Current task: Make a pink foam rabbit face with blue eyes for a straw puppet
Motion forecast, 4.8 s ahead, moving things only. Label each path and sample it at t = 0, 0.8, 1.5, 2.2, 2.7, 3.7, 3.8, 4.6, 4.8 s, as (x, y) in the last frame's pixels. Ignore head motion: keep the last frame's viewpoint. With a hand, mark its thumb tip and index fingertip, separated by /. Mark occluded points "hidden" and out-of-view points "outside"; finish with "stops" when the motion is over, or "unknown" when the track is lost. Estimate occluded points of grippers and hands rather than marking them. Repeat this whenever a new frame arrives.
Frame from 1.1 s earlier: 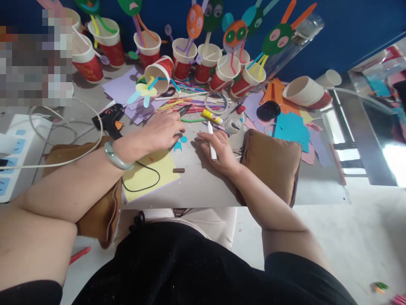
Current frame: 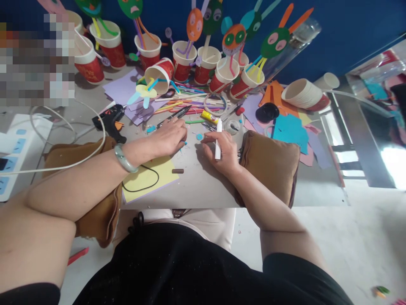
white marker pen: (218, 140) (222, 146) (222, 141) (212, 140) (213, 139) (204, 151) (204, 151) (204, 151) (210, 148)
small blue foam circle: (185, 143) (197, 150) (198, 148) (195, 149) (196, 146) (193, 149) (193, 149) (192, 145) (193, 144)
yellow sheet: (149, 178) (149, 178) (149, 178) (146, 169) (145, 159) stops
left hand: (184, 141)/(182, 141) (200, 152)/(199, 143) (193, 148)/(193, 150) (185, 151)/(183, 154) (190, 174)/(191, 163) (188, 174)/(191, 157) stops
right hand: (203, 144)/(202, 137) (201, 152)/(203, 145) (199, 147)/(208, 139) (196, 148)/(200, 138) (196, 146)/(201, 136) (203, 158)/(190, 153) (203, 158)/(190, 152) (203, 156)/(192, 153) (203, 154)/(194, 148)

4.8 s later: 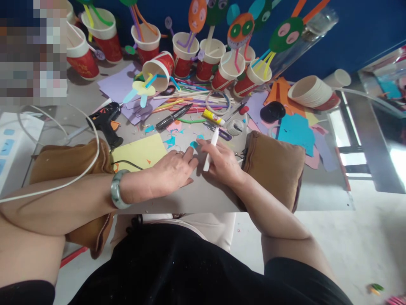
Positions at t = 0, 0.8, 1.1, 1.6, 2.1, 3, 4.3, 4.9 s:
white marker pen: (211, 150) (206, 152) (206, 152) (226, 150) (217, 152) (212, 153) stops
right hand: (204, 156)/(195, 149) (201, 157)/(192, 153) (201, 157)/(191, 153) (212, 148)/(205, 138) (204, 149)/(205, 147) (200, 151)/(200, 151) stops

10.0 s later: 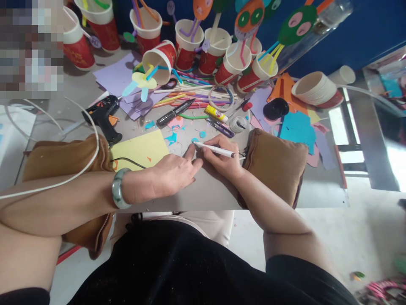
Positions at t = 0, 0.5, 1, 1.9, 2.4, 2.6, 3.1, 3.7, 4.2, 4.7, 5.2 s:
white marker pen: (215, 149) (215, 150) (216, 151) (216, 151) (217, 151) (216, 150) (217, 151) (219, 152) (220, 152) (224, 151) (242, 136)
left hand: (191, 174)/(196, 159) (190, 173)/(195, 160) (191, 174)/(194, 159) (184, 163)/(186, 144) (185, 162)/(186, 144) (184, 162)/(187, 143) (184, 163)/(186, 143) (184, 162)/(187, 143) (184, 162)/(187, 143) (184, 163)/(185, 144) (186, 159)/(174, 154)
right hand: (202, 147)/(203, 148) (203, 148)/(204, 148) (203, 148)/(206, 150) (204, 149)/(206, 150) (203, 147)/(205, 148) (202, 147)/(205, 149) (203, 148)/(206, 149) (207, 150)/(209, 151) (207, 149)/(211, 151) (210, 146)/(214, 149) (229, 131)/(231, 131)

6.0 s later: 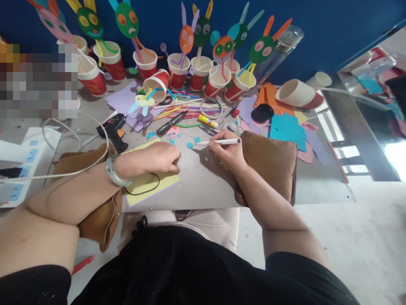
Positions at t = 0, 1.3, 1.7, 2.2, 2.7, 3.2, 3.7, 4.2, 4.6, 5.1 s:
white marker pen: (219, 142) (209, 152) (214, 155) (213, 162) (212, 164) (209, 161) (207, 163) (207, 162) (207, 163) (203, 168)
brown marker cap: hidden hidden hidden hidden hidden (187, 172) (185, 174) (184, 173) (184, 174) (181, 179)
left hand: (177, 169)/(170, 167) (191, 160)/(194, 155) (202, 166)/(203, 161) (202, 178)/(208, 170) (201, 181)/(211, 172) (174, 142)/(180, 135) (163, 134)/(167, 134) (165, 133)/(171, 133) (164, 131)/(166, 132) (169, 134)/(165, 131)
right hand: (208, 143)/(212, 144) (200, 155)/(202, 152) (204, 163)/(203, 160) (205, 170)/(203, 169) (206, 172)/(203, 172) (205, 165)/(203, 164) (203, 167)/(201, 164) (203, 165)/(200, 163) (203, 165)/(200, 163) (200, 171)/(196, 169)

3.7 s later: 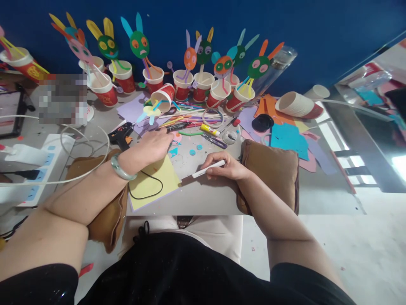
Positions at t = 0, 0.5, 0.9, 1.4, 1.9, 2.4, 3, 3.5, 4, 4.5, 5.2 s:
white marker pen: (209, 169) (208, 167) (208, 169) (205, 173) (204, 172) (221, 141) (231, 138) (236, 140) stops
pink foam rabbit face: (177, 137) (177, 137) (175, 140) (175, 140) (174, 146) (180, 143) stops
left hand: (167, 140)/(171, 140) (169, 139)/(175, 140) (168, 137)/(170, 139) (173, 140)/(169, 138) (172, 141)/(171, 139) (178, 137)/(178, 135) (166, 141)/(170, 141) (172, 131)/(176, 132) (174, 128)/(177, 130) (174, 129)/(178, 130) (179, 133)/(178, 135)
right hand: (205, 172)/(203, 170) (205, 170)/(203, 168) (205, 171)/(202, 169) (202, 176)/(199, 174) (202, 176)/(197, 174) (225, 142)/(218, 139) (223, 141)/(221, 136) (157, 166)/(159, 166) (166, 163)/(162, 165) (162, 167)/(164, 172) (183, 138)/(190, 139)

